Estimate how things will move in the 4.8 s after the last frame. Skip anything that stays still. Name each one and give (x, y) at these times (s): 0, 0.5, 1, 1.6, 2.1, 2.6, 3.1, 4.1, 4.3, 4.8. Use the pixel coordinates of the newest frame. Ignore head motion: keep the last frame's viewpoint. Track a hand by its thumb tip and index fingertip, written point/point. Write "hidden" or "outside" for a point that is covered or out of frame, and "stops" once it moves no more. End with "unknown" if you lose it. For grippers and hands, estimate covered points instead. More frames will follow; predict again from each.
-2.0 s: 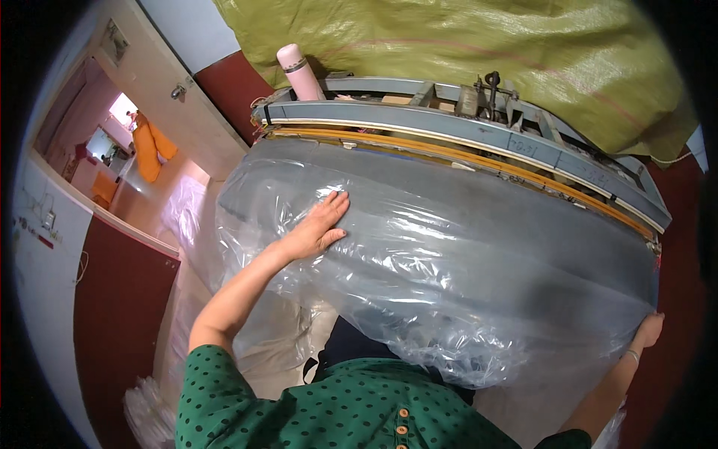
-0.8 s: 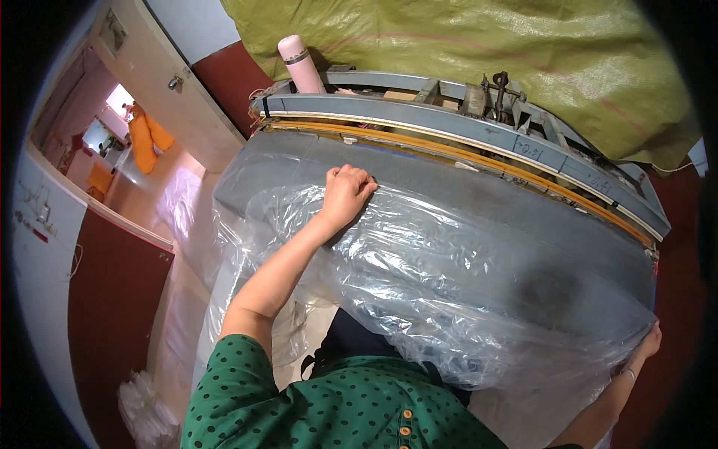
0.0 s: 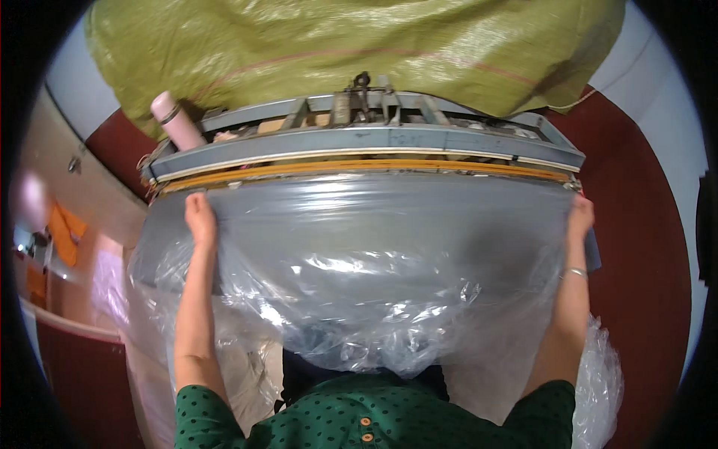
clear plastic sheet: (376, 275) (374, 258) (350, 264) (305, 303) (328, 305) (369, 284) (378, 305) (399, 287) (411, 271) (375, 252)
left hand: (199, 195)/(203, 197) (191, 181)/(192, 189) (193, 185)/(192, 187) (187, 268)/(191, 263) (127, 273)/(130, 270) (192, 220)/(182, 209) (317, 302)/(320, 310) (334, 224)/(326, 221) (292, 185)/(297, 187) (234, 172)/(235, 179)
right hand: (578, 198)/(578, 200) (548, 176)/(551, 181) (546, 161)/(551, 161) (378, 215)/(383, 215) (598, 237)/(602, 241) (592, 237)/(596, 242) (587, 231)/(591, 238) (609, 242)/(608, 244) (617, 223)/(610, 222) (529, 170)/(530, 176)

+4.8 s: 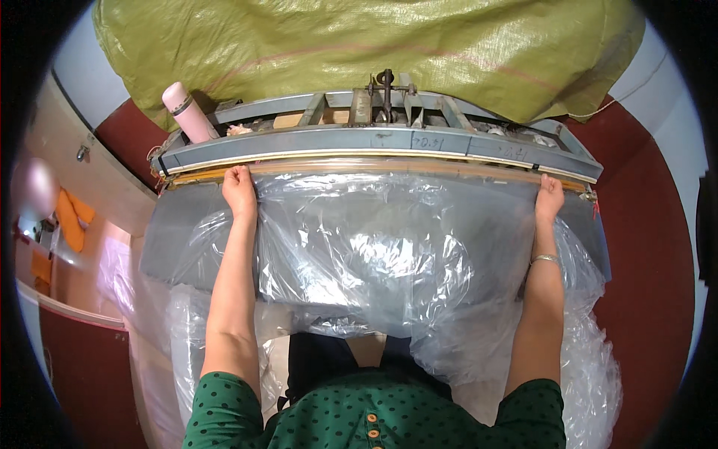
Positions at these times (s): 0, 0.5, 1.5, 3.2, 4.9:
clear plastic sheet: (387, 253) (378, 254) (333, 334) (343, 284) (346, 308)
left hand: (244, 166)/(245, 173) (219, 170)/(229, 173) (279, 267)/(280, 259) (153, 200)/(152, 199) (142, 237)/(141, 224)
right hand: (544, 175)/(544, 181) (548, 177)/(551, 179) (308, 261)/(302, 243) (588, 234)/(590, 238) (598, 238)/(599, 242)

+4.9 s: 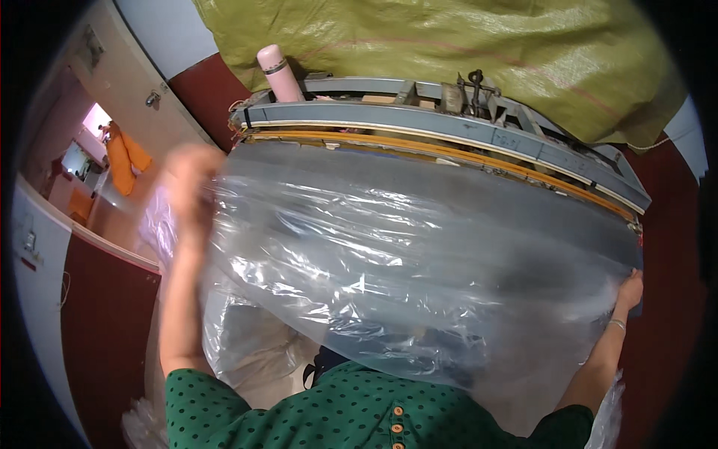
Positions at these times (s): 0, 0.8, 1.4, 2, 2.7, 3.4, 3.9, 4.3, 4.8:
clear plastic sheet: (404, 281) (419, 276) (442, 270) (447, 247) (429, 244) (404, 258) (420, 272) (380, 259) (414, 261)
left hand: (215, 172)/(216, 161) (336, 188)/(328, 164) (319, 157)/(317, 159) (285, 132)/(286, 141) (287, 141)/(284, 142) (251, 237)/(254, 226) (328, 323)/(330, 312) (198, 170)/(193, 177) (313, 215)/(308, 196)
right hand: (634, 269)/(634, 273) (643, 277)/(641, 275) (659, 286)/(657, 279) (612, 204)/(611, 211) (598, 169)/(602, 168) (595, 242)/(596, 246) (619, 265)/(619, 274) (616, 265)/(616, 272) (623, 281)/(622, 287)

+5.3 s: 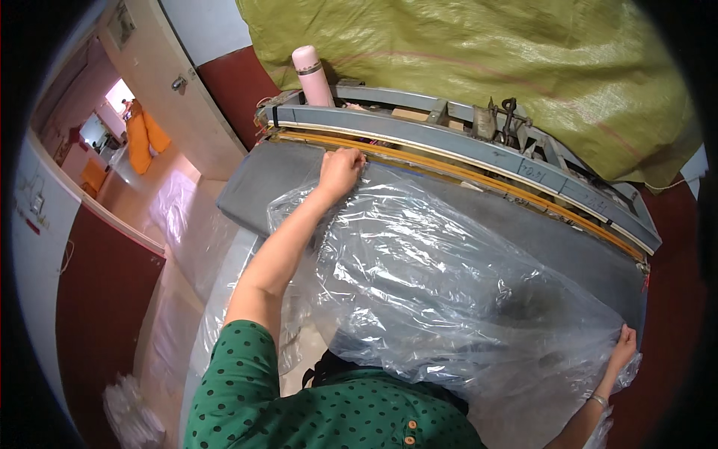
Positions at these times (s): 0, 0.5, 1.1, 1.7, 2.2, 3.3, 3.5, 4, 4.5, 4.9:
clear plastic sheet: (438, 281) (443, 293) (453, 276) (452, 271) (433, 291) (456, 284) (427, 248) (408, 257) (454, 303) (480, 321)
left hand: (361, 163)/(360, 163) (375, 173)/(370, 170) (309, 138)/(310, 145) (292, 144)/(292, 143) (323, 175)/(320, 176) (266, 210)/(258, 208) (239, 169)/(221, 164) (266, 166)/(257, 155) (371, 288)/(372, 300) (452, 351)/(453, 341)
right hand: (626, 326)/(624, 332) (634, 342)/(631, 345) (618, 239)/(617, 244) (623, 247)/(627, 248) (604, 345)/(604, 351) (693, 279)/(690, 267) (660, 292)/(659, 286) (640, 315)/(641, 322) (635, 309)/(636, 315) (637, 310)/(635, 317)

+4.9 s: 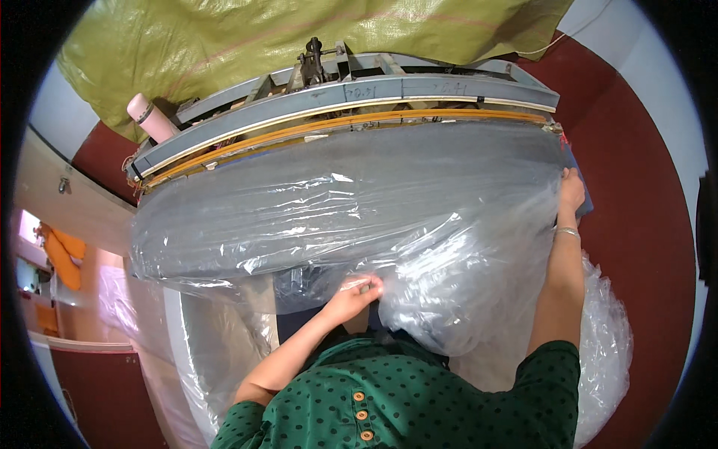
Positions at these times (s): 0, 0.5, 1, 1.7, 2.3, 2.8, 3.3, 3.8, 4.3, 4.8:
clear plastic sheet: (398, 253) (379, 265) (370, 270) (316, 252) (337, 254) (359, 249) (392, 243) (368, 230) (364, 213) (354, 213)
left hand: (382, 294)/(380, 284) (306, 336)/(302, 294) (240, 321)/(241, 296) (170, 268)/(162, 261) (234, 201)/(231, 187) (230, 186)/(229, 186) (169, 199)/(169, 203) (181, 188)/(186, 193) (180, 168)/(183, 174) (166, 181)/(167, 183)
right hand: (567, 169)/(570, 176) (565, 168)/(569, 173) (565, 168)/(569, 174) (568, 168)/(570, 174) (588, 177)/(583, 177) (610, 191)/(610, 185) (585, 157)/(585, 158) (546, 134)/(549, 144) (525, 115)/(527, 121) (536, 120)/(536, 122)

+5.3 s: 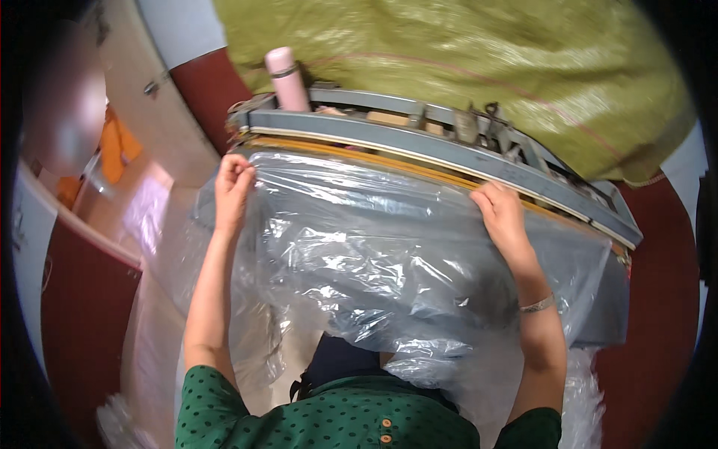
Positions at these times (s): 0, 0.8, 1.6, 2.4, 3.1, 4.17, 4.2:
clear plastic sheet: (387, 258) (435, 319) (437, 321) (434, 310) (434, 281) (449, 268) (438, 270)
left hand: (253, 167)/(248, 166) (315, 232)/(306, 200) (327, 246)/(327, 252) (321, 216)/(325, 208) (295, 157)/(293, 162) (298, 150)/(293, 148) (299, 150)/(294, 147)
right hand: (477, 193)/(485, 187) (605, 296)/(606, 304) (607, 298)/(609, 306) (607, 297)/(608, 306) (598, 246)/(595, 251) (623, 271)/(626, 268) (625, 281)/(630, 278)

